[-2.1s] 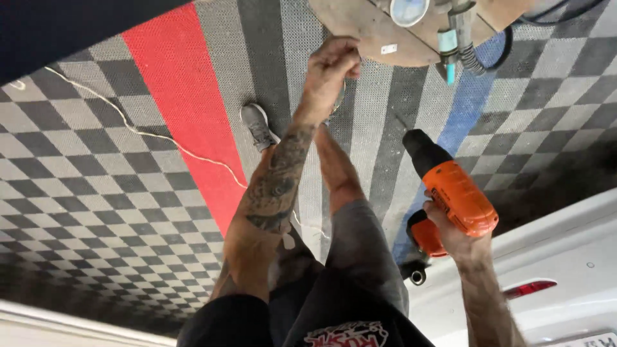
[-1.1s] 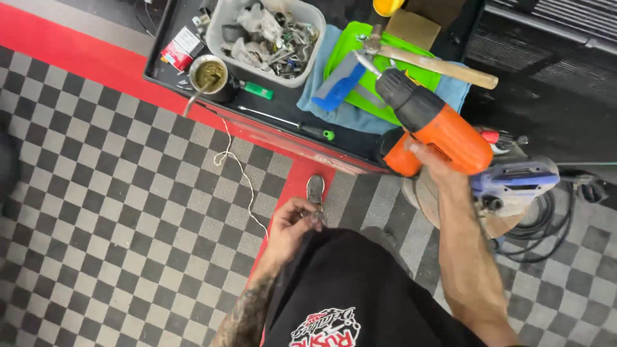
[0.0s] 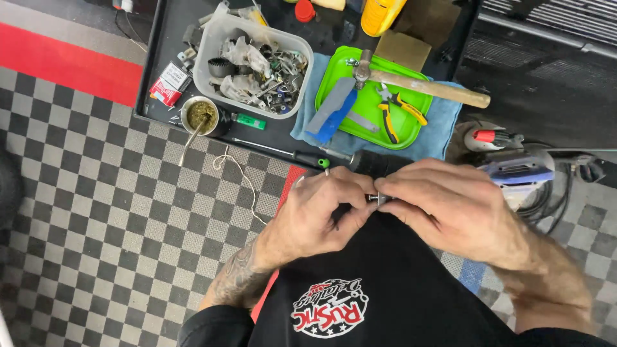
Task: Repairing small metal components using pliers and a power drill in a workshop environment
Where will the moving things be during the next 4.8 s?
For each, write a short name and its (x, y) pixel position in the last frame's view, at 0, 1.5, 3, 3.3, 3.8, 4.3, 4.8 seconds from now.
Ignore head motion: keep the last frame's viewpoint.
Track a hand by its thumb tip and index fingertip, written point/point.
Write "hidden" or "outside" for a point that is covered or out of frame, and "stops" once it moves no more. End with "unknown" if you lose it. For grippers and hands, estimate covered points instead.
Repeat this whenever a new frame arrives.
small flat gray metal plate: (381, 200) hidden hidden hidden hidden (339, 71) (339, 71)
wooden-handled hammer: (416, 85) (416, 85) (418, 78) (453, 89) stops
small metal screw: hidden hidden hidden hidden hidden (317, 46) (293, 44)
left hand: (375, 207)/(362, 204) (312, 72)/(317, 69) (351, 72)/(361, 69) (353, 74)/(359, 74) (348, 81)/(353, 73) (318, 44)/(316, 40) (296, 44)/(292, 54)
right hand: (382, 207)/(384, 186) (378, 65)/(378, 61) (411, 90)/(413, 71) (383, 82)/(386, 71) (367, 85)/(367, 81) (364, 77)/(362, 70) (362, 83)/(351, 73)

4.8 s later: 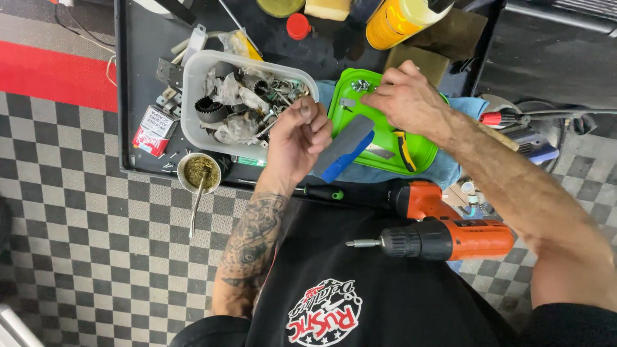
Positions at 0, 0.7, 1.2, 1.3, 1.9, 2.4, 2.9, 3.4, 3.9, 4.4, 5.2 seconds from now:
small metal screw: (306, 111) hidden hidden hidden hidden hidden (341, 107) (318, 128) (312, 144) hidden hidden
left hand: (310, 112)/(305, 119) (353, 81)/(353, 84) (352, 84)/(359, 84) (352, 86)/(359, 83) (359, 79)/(361, 83) (351, 75)/(350, 79) (341, 112)/(343, 108) (317, 131)/(319, 129) (311, 148)/(310, 139) (518, 277)/(468, 257) (465, 227)/(460, 236)
right hand: (374, 110)/(361, 99) (383, 98)/(372, 78) (383, 100)/(389, 94) (383, 99)/(391, 93) (396, 83)/(394, 77) (388, 100)/(391, 89) (391, 97)/(392, 90) (386, 99)/(393, 90) (382, 100)/(389, 88) (584, 292)/(598, 274) (466, 209)/(470, 207)

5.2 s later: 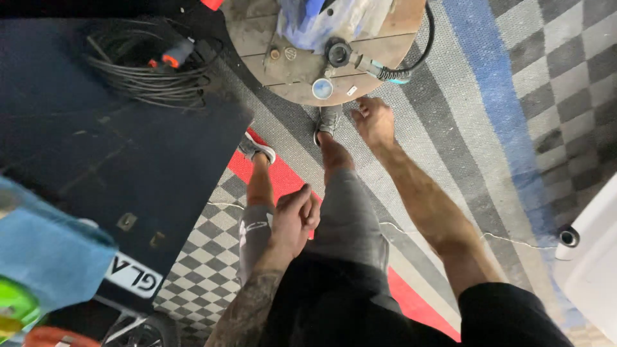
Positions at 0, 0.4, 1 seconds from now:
left hand: (309, 188)/(303, 213) (282, 228)/(294, 237) (176, 331)/(185, 345)
right hand: (353, 113)/(356, 104) (354, 96)/(359, 95) outside

